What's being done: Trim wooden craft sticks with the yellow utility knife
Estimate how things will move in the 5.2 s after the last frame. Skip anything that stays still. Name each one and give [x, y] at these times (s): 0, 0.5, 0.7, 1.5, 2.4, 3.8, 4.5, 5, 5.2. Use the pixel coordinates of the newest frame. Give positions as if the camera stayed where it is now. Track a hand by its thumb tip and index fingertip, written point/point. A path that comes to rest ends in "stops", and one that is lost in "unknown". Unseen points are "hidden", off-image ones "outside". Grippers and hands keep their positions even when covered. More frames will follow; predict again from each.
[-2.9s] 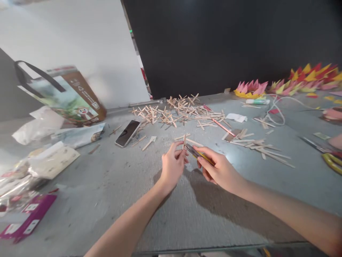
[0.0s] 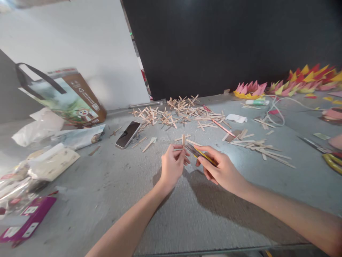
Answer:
yellow utility knife: [202, 155] [202, 156] [201, 157] [201, 156] [205, 155] [212, 152] [206, 153] stops
wooden craft stick: [183, 143] [185, 144] [185, 145] [180, 143] [178, 142] [196, 162] [189, 144] stops
left hand: [187, 148]/[183, 150] [186, 149]/[184, 152] [186, 150]/[185, 153] [182, 147]/[181, 144] [181, 147]/[176, 148] [196, 161]/[196, 165] [187, 150]/[189, 159] stops
right hand: [200, 158]/[194, 147] [200, 160]/[192, 150] [200, 160]/[192, 150] [201, 156]/[195, 145] [204, 161]/[197, 147] [202, 156]/[203, 160] [203, 156]/[200, 154] [202, 157]/[200, 160] [202, 157]/[199, 159]

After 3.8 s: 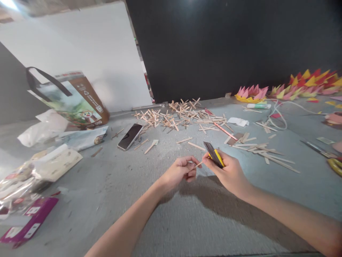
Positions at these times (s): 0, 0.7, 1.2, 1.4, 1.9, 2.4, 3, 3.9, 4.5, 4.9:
yellow utility knife: [214, 155] [209, 156] [209, 159] [209, 158] [206, 161] [207, 169] [215, 152] [212, 157] [209, 156] [208, 157]
wooden craft stick: [198, 165] [191, 147] [192, 147] [192, 146] [192, 146] [191, 145] [202, 156] [197, 162] [183, 152] [185, 145]
left hand: [199, 164]/[198, 168] [189, 152]/[192, 161] [189, 153]/[192, 161] [188, 154]/[191, 161] [186, 160]/[191, 161] [188, 157]/[192, 158] [198, 162]/[198, 172] [203, 163]/[202, 162] [187, 151]/[185, 154] [186, 149]/[185, 149]
right hand: [204, 159]/[206, 162] [205, 158]/[202, 156] [205, 160]/[202, 163] [205, 160]/[201, 161] [202, 161]/[197, 157] [200, 159]/[201, 168] [200, 161]/[205, 150] [201, 159]/[205, 166] [203, 157]/[204, 158] [204, 162]/[202, 159]

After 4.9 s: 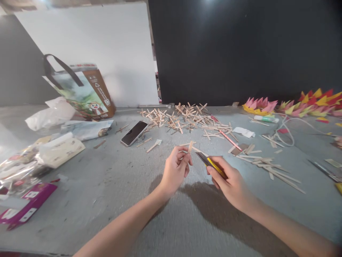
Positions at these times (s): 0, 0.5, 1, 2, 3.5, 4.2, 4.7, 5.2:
yellow utility knife: [212, 164] [210, 164] [211, 166] [210, 167] [211, 165] [210, 167] [220, 161] [212, 170]
wooden craft stick: [190, 148] [194, 150] [192, 150] [194, 152] [191, 150] [192, 150] [187, 148] [180, 145]
left hand: [190, 153]/[189, 153] [196, 158]/[195, 153] [196, 159]/[194, 154] [193, 161]/[195, 154] [196, 156]/[193, 152] [195, 158]/[195, 154] [192, 154]/[189, 153] [186, 152]/[183, 151]
right hand: [208, 168]/[206, 165] [207, 169]/[203, 159] [208, 170]/[200, 157] [208, 170]/[199, 157] [204, 168]/[199, 156] [204, 169]/[198, 157] [208, 161]/[202, 150] [202, 156]/[200, 157]

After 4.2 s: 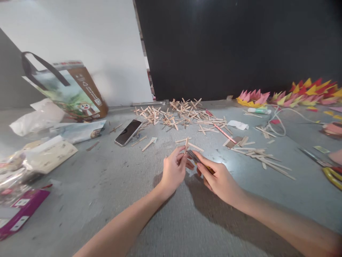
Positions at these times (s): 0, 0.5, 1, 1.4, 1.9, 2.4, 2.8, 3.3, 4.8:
yellow utility knife: [201, 162] [211, 156] [203, 165] [203, 165] [203, 165] [203, 165] [203, 165] [203, 165] [196, 155]
wooden craft stick: [186, 146] [181, 144] [174, 142] [174, 143] [174, 145] [178, 147] [178, 146] [178, 143] [176, 142]
wooden craft stick: [196, 147] [196, 147] [196, 147] [191, 146] [183, 147] [181, 151] [184, 152] [186, 146] [202, 147]
left hand: [189, 154]/[189, 149] [186, 151]/[184, 149] [180, 148]/[177, 148] [179, 149]/[175, 146] [180, 152]/[178, 146] [179, 156]/[181, 147] [181, 157]/[181, 146] [183, 152]/[180, 145] [179, 147]/[179, 157]
right hand: [198, 164]/[193, 152] [202, 156]/[196, 146] [197, 151]/[195, 152] [195, 146]/[194, 149] [186, 150]/[186, 158] [188, 155]/[194, 164] [189, 155]/[193, 165] [191, 148]/[193, 158] [196, 160]/[191, 150]

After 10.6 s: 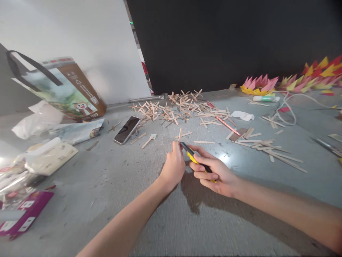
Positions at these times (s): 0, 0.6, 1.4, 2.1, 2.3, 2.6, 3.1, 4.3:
yellow utility knife: [197, 160] [193, 155] [195, 158] [198, 150] [198, 151] [203, 145] [205, 140] [198, 150]
left hand: [179, 151]/[182, 152] [179, 151]/[182, 151] [185, 144]/[184, 152] [183, 144]/[182, 154] [183, 144]/[181, 154] [187, 147]/[184, 152] [181, 144]/[174, 155] [183, 147]/[184, 157]
right hand: [194, 156]/[188, 148] [191, 158]/[186, 147] [194, 157]/[186, 146] [194, 153]/[191, 154] [194, 153]/[193, 157] [200, 148]/[198, 151] [203, 144]/[199, 133] [200, 153]/[189, 143]

